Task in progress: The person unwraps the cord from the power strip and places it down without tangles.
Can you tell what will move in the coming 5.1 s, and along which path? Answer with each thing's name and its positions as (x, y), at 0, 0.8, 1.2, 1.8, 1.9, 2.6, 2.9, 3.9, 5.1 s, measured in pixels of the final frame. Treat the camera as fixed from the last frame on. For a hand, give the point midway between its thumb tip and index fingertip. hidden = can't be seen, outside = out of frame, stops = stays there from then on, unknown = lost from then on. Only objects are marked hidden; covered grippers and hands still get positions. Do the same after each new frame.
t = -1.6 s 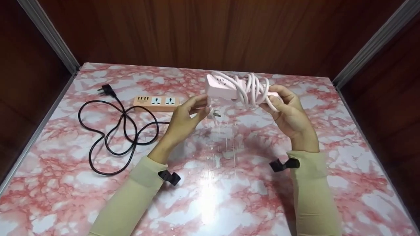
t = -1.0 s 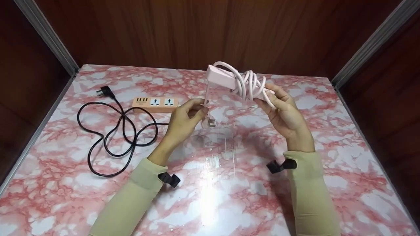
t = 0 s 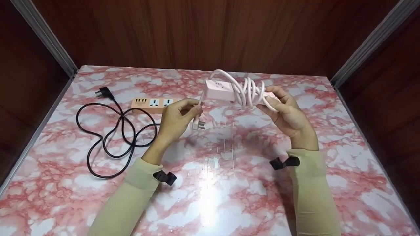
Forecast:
pink power strip with cord: (240, 94) (237, 99) (242, 89) (248, 83) stops
left hand: (205, 103) (198, 95) (200, 97) (206, 111) (206, 116) (205, 130) (204, 133) (194, 138) (204, 126)
right hand: (269, 93) (266, 96) (271, 90) (276, 85) stops

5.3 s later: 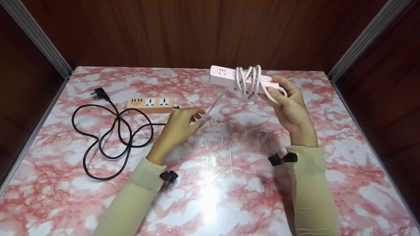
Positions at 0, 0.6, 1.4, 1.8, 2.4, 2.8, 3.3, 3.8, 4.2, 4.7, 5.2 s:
left hand: (209, 115) (216, 102) (218, 99) (217, 101) (211, 95) (205, 88) (196, 78) (195, 75) (197, 78) (199, 100) (198, 121)

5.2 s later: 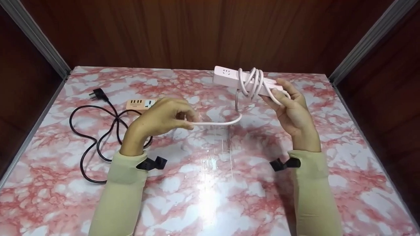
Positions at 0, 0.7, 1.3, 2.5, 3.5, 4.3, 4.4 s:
pink power strip with cord: (246, 81) (243, 83) (243, 83) (241, 84) (239, 86) (235, 95) (235, 95)
left hand: (198, 124) (182, 140) (201, 130) (215, 107) (200, 95) (188, 80) (187, 80)
right hand: (277, 83) (275, 83) (275, 84) (273, 84) (273, 86) (266, 91) (265, 91)

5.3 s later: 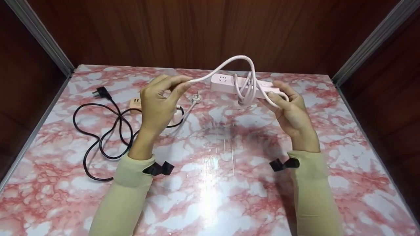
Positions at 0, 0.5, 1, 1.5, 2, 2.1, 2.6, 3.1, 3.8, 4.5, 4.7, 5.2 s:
pink power strip with cord: (243, 87) (248, 82) (252, 81) (252, 81) (250, 81) (250, 81) (250, 81) (250, 81) (248, 81) (241, 81) (244, 81) (245, 81)
left hand: (193, 79) (192, 97) (196, 119) (193, 143) (185, 147) (187, 148) (201, 128) (215, 106) (221, 110) (217, 109) stops
right hand: (273, 86) (280, 84) (283, 82) (284, 82) (282, 83) (282, 83) (283, 82) (283, 83) (281, 83) stops

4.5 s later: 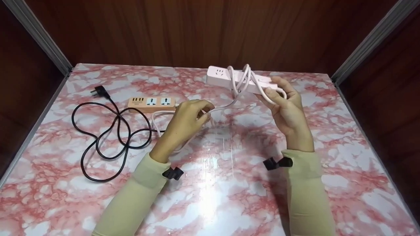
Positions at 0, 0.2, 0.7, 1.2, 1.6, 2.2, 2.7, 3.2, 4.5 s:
pink power strip with cord: (239, 81) (241, 81) (242, 81) (242, 81) (241, 83) (243, 83) (241, 88) (240, 90) (248, 84)
left hand: (215, 109) (215, 108) (213, 109) (208, 101) (207, 100) (205, 98) (198, 91) (187, 78) (207, 122)

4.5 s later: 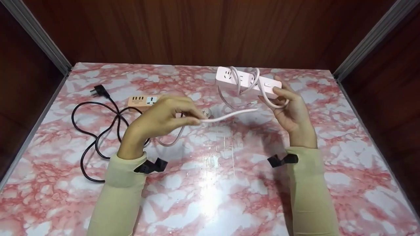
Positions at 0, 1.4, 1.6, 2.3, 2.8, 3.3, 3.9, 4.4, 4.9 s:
left hand: (206, 121) (203, 133) (213, 124) (231, 127) (229, 128) (226, 123) (219, 113) (208, 98) (198, 87)

